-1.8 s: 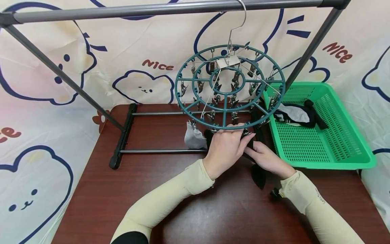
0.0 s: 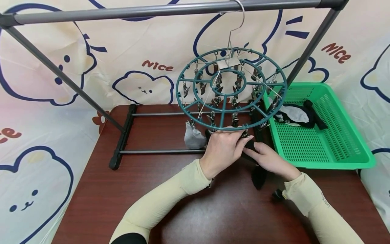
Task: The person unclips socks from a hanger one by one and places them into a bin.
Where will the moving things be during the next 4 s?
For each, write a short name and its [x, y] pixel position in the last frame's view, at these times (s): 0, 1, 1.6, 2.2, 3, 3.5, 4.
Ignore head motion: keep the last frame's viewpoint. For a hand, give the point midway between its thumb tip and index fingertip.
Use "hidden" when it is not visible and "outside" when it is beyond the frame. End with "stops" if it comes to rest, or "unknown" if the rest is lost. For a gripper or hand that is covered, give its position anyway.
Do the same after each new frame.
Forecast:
black sock: [258, 167] [310, 123] [323, 92] [304, 103] [294, 112] [294, 113] [295, 117]
right hand: [239, 151] [299, 107] [314, 75] [299, 89] [290, 97] [291, 97] [290, 108]

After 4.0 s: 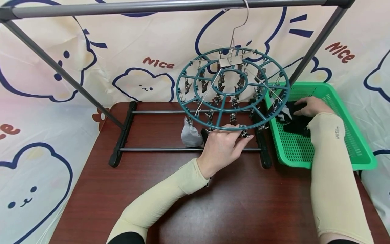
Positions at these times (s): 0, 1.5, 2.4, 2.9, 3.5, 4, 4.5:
black sock: [204, 136] [204, 136] [204, 136] [214, 155] [226, 153] [230, 149] [233, 152]
left hand: [246, 135] [196, 130] [204, 134] [213, 137] [224, 138] [228, 137] [227, 138]
right hand: [291, 108] [289, 106] [256, 145] [236, 151] [216, 154] [213, 148] [219, 146]

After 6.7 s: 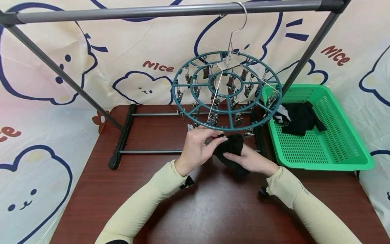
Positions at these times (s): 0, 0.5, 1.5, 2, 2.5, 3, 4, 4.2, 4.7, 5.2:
black sock: [230, 151] [231, 151] [254, 153] [275, 151] [295, 144] [318, 129] [300, 104] [294, 109] [288, 119] [288, 119]
right hand: [217, 148] [218, 148] [241, 155] [262, 156] [282, 151] [300, 128] [297, 101] [288, 103] [279, 105] [280, 107]

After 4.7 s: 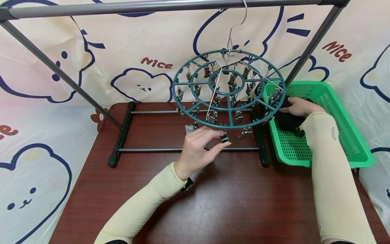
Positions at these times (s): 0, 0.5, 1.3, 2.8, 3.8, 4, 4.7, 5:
light gray sock: [189, 130] [189, 130] [189, 130] [189, 130] [226, 156] [229, 157] [232, 160] [233, 158]
left hand: [223, 140] [224, 141] [224, 141] [199, 131] [228, 140] [233, 140] stops
right hand: [279, 102] [281, 104] [279, 111] [274, 126] [226, 150] [221, 154] stops

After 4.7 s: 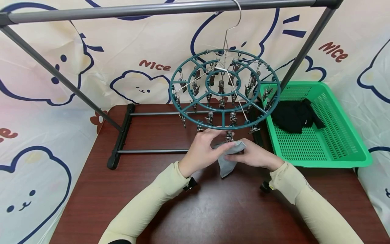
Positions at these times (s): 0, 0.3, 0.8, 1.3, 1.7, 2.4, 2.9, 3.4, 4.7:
light gray sock: [229, 160] [229, 158] [229, 159] [229, 160] [229, 160] [235, 160] [242, 161] [261, 151] [303, 104]
right hand: [220, 156] [221, 157] [220, 155] [220, 156] [220, 155] [225, 160] [233, 164] [251, 154] [294, 98]

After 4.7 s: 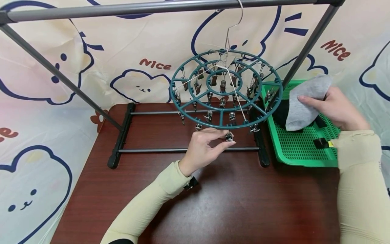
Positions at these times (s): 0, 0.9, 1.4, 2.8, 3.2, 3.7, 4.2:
light gray sock: [305, 103] [296, 94] [290, 96] [290, 111] stops
right hand: [296, 97] [288, 87] [282, 94] [289, 105] [288, 109] [288, 110] [289, 107]

